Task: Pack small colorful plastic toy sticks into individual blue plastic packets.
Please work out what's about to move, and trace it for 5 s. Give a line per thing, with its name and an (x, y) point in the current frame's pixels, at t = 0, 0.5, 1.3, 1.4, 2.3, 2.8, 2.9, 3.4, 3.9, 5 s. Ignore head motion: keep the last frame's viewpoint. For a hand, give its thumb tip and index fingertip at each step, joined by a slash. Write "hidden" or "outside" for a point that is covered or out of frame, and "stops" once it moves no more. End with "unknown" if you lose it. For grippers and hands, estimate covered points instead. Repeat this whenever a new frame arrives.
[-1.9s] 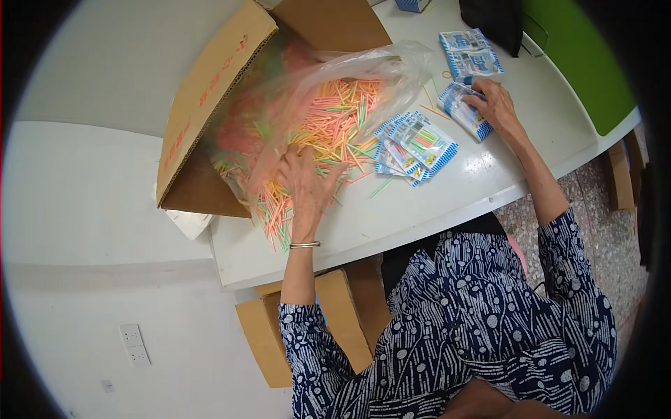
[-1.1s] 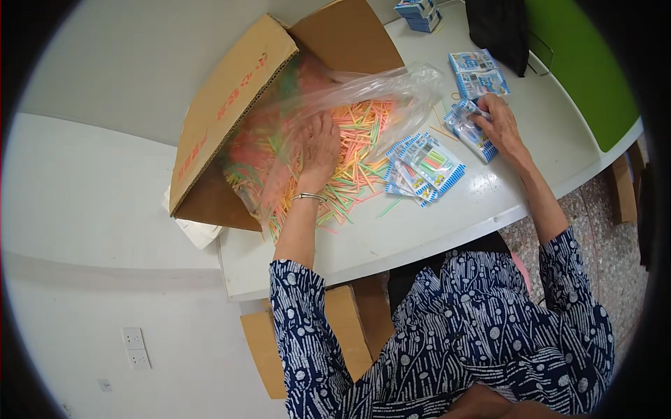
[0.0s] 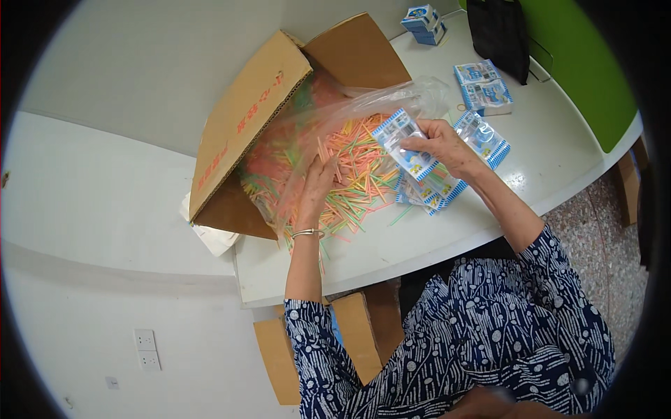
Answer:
blue plastic packet: (407, 145) (394, 180) (401, 188) (400, 187) (370, 169) (357, 161) (359, 162) (372, 152) (385, 155) (398, 182)
bunch of mostly pink plastic sticks: (325, 157) (327, 151) (350, 166) (353, 164) (348, 158) (361, 163) (363, 164) (375, 155) (388, 157) (400, 185)
left hand: (334, 158)/(339, 160) (334, 144)/(356, 148) (368, 164)/(387, 157) (373, 167)/(390, 160) (369, 168)/(346, 142) (347, 155)/(338, 138) (348, 155)/(339, 139) (359, 157)/(350, 144) (395, 224)/(399, 210) (391, 176)/(389, 163)
right hand: (403, 144)/(398, 140) (392, 180)/(394, 184) (395, 189)/(392, 194) (394, 189)/(389, 192) (364, 155)/(355, 159) (359, 157)/(350, 154) (365, 168)/(356, 161) (376, 162)/(375, 165) (388, 162)/(390, 168) (401, 186)/(398, 192)

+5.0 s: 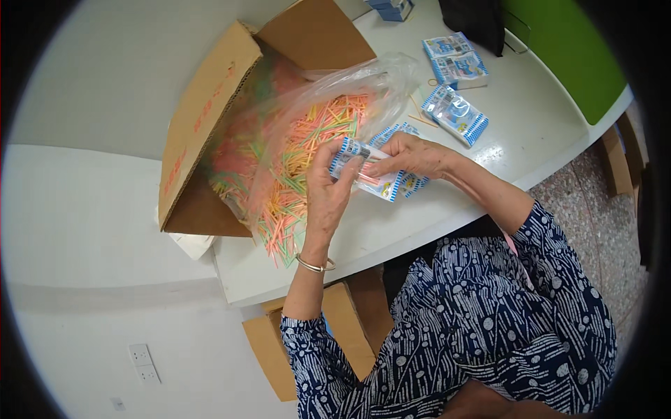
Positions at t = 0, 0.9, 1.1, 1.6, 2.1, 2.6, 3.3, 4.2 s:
blue plastic packet: (367, 169) (411, 152) (411, 152) (411, 152) (411, 152) hidden hidden hidden
blue plastic packet: (455, 115) (456, 104) (451, 97) (417, 79) (365, 122) (350, 147) (356, 156) (355, 174)
bunch of mostly pink plastic sticks: (370, 172) (410, 148) (410, 148) (410, 148) hidden hidden hidden hidden
bunch of colorful plastic sticks: hidden hidden hidden hidden (298, 172) (297, 163) (303, 158) (288, 152)
left hand: (360, 163)/(356, 149) (363, 167)/(347, 143) (306, 210)/(311, 183) (317, 193)/(316, 179) (304, 178)/(297, 168) (304, 159)/(316, 162) (311, 158)/(320, 159) (287, 141)/(312, 139)
right hand: (371, 173)/(369, 179) (464, 92)/(467, 84) (463, 89)/(465, 82) (440, 86)/(437, 74) (375, 119)/(370, 128) (356, 140)/(353, 145) (360, 148)/(364, 160) (359, 166)/(355, 174)

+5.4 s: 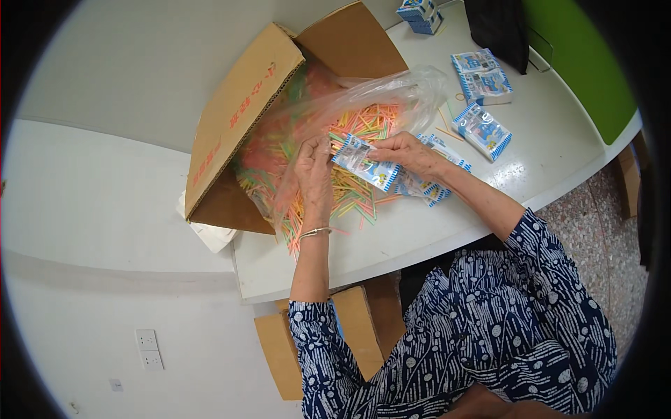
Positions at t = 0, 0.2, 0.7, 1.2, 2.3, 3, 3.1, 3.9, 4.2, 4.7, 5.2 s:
blue plastic packet: (366, 162) (366, 163) (371, 158) (375, 166) (430, 159) (431, 165) (434, 166) hidden hidden hidden hidden
stack of filled blue packets: (430, 173) (430, 173) (430, 173) (430, 173) (430, 173) (434, 166) (436, 167) (443, 183) (446, 181) (447, 186) (305, 348)
bunch of colorful plastic sticks: (347, 152) (351, 153) (372, 162) (378, 170) (430, 163) (431, 170) (434, 171) hidden hidden hidden hidden
left hand: (325, 141)/(327, 136) (326, 138)/(330, 135) (354, 148)/(353, 133) (371, 154)/(363, 137) (407, 190)/(398, 179) (432, 178)/(417, 161) (434, 181)/(418, 162) (452, 206)/(418, 162) (457, 201)/(420, 148) (459, 202)/(432, 174) (312, 344)/(293, 344)
right hand: (370, 157)/(364, 157) (371, 158)/(364, 157) (375, 152)/(368, 154) (379, 171)/(376, 172) (441, 156)/(457, 152) (440, 171)/(438, 147) (442, 172)/(437, 147) (450, 208)/(446, 149) (464, 211)/(452, 169) (473, 202)/(465, 153) (474, 194)/(459, 149)

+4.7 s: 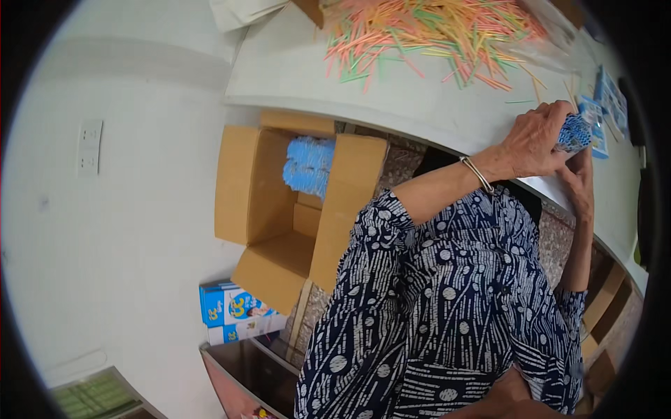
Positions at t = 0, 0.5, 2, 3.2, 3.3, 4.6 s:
blue plastic packet: hidden hidden hidden (589, 122) (590, 121) (530, 91)
stack of filled blue packets: (571, 132) (277, 182) (301, 197) hidden hidden hidden
left hand: (560, 152)/(562, 109) (284, 180)/(260, 171) (305, 199)/(289, 199) (329, 88)/(309, 68) (350, 83)/(333, 60) (468, 27)/(472, 23)
right hand: (555, 162)/(571, 123) (561, 159)/(574, 117) (562, 161)/(575, 123) (599, 130)/(604, 132) (601, 131)/(605, 133) (542, 90)/(537, 101)

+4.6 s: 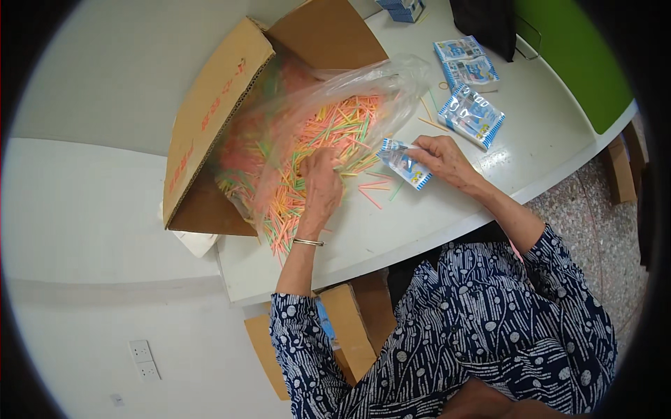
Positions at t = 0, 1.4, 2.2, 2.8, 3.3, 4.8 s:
blue plastic packet: (405, 163) (395, 170) (392, 178) (393, 178) (394, 172) (379, 154)
bunch of colorful plastic sticks: (328, 162) (318, 146) (320, 160) (330, 148) (339, 151) (382, 158)
left hand: (334, 163)/(334, 155) (323, 139)/(346, 136) (330, 153)/(350, 148) (341, 141)/(364, 138) (362, 148)/(378, 142) (373, 145)/(360, 124)
right hand: (411, 153)/(418, 161) (399, 161)/(393, 169) (400, 170)/(393, 173) (398, 169)/(390, 172) (398, 165)/(388, 162) (387, 164)/(379, 160)

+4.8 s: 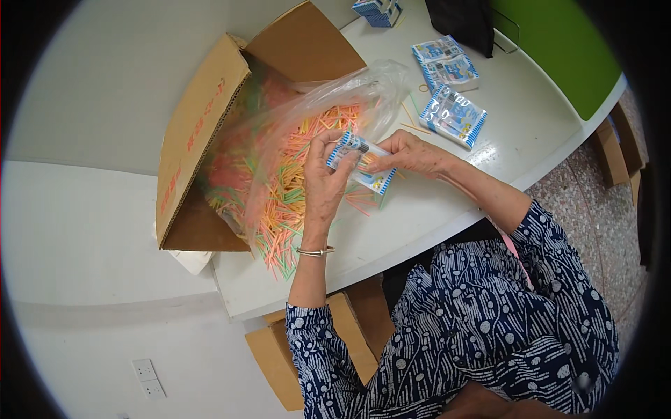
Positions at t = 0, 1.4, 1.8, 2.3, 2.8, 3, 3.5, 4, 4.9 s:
blue plastic packet: (362, 162) (386, 167) (383, 182) (403, 216) (405, 237) stops
blue plastic packet: (455, 115) (455, 115) (455, 115) (455, 115) (449, 118) (451, 113) (456, 106) (459, 93) (401, 149)
bunch of colorful plastic sticks: (365, 166) (392, 170) (388, 187) (407, 220) (408, 239) stops
single pink plastic stick: hidden (320, 172) (352, 160) hidden hidden hidden hidden hidden hidden
left hand: (355, 153)/(342, 134) (324, 176)/(318, 166) (342, 160)/(335, 150) (392, 211)/(394, 203) (368, 210)/(361, 178) (367, 193)/(360, 166) (361, 172)/(361, 163) (336, 211)/(314, 195) (287, 243)/(271, 239)
right hand: (371, 171)/(363, 168) (393, 174)/(390, 180) (394, 188)/(391, 194) (423, 191)/(418, 180) (455, 115)/(459, 102) (460, 109)/(462, 92) (467, 108)/(469, 85) (470, 93)/(469, 73) (424, 137)/(421, 123)

